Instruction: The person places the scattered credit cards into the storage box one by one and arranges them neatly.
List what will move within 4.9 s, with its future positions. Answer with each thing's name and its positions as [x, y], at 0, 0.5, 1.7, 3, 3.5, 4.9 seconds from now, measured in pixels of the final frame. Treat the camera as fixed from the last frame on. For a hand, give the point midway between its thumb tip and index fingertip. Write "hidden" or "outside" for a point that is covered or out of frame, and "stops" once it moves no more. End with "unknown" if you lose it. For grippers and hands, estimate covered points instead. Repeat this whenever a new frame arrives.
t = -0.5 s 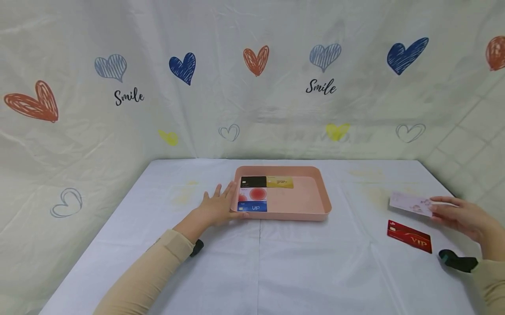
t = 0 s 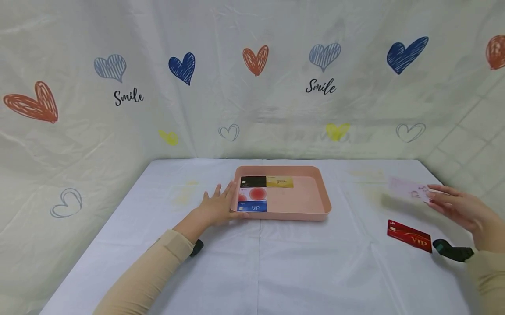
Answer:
pale floral card: hidden [395, 180] [352, 170] [315, 173] [299, 175] [279, 187]

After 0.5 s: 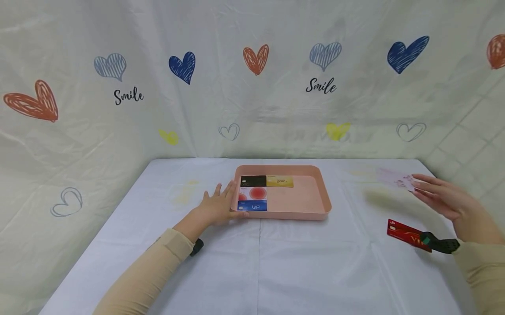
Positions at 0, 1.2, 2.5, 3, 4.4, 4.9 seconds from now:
pale floral card: [395, 179] [352, 169] [315, 173] [300, 175] [280, 187] [282, 190]
right hand: [423, 180] [375, 169] [337, 170] [321, 172] [298, 182] [300, 185]

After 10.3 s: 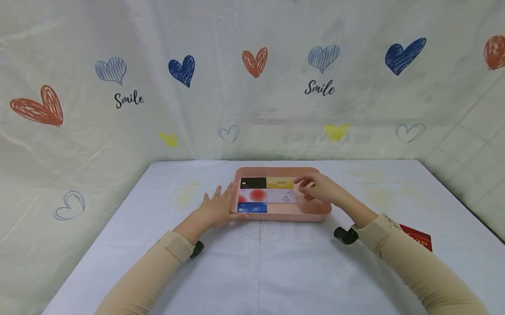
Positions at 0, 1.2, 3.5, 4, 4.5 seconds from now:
right hand: [304, 188] [360, 195] unknown

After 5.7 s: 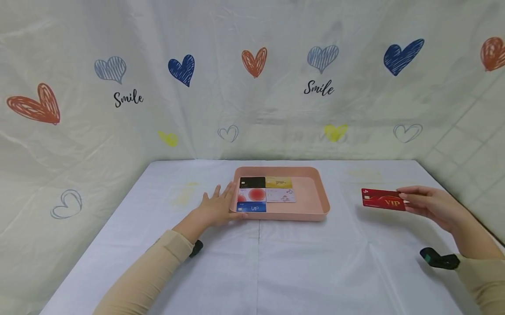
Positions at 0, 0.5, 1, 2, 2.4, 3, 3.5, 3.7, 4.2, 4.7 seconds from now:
red VIP card: [383, 199] [373, 187] [355, 186] [313, 186] [303, 187] [288, 192] [284, 197] [284, 198] [282, 206] [283, 207]
right hand: [407, 193] [397, 183] [377, 180] [332, 180] [321, 180] [308, 186] [302, 190] [300, 192] [298, 200] [298, 207]

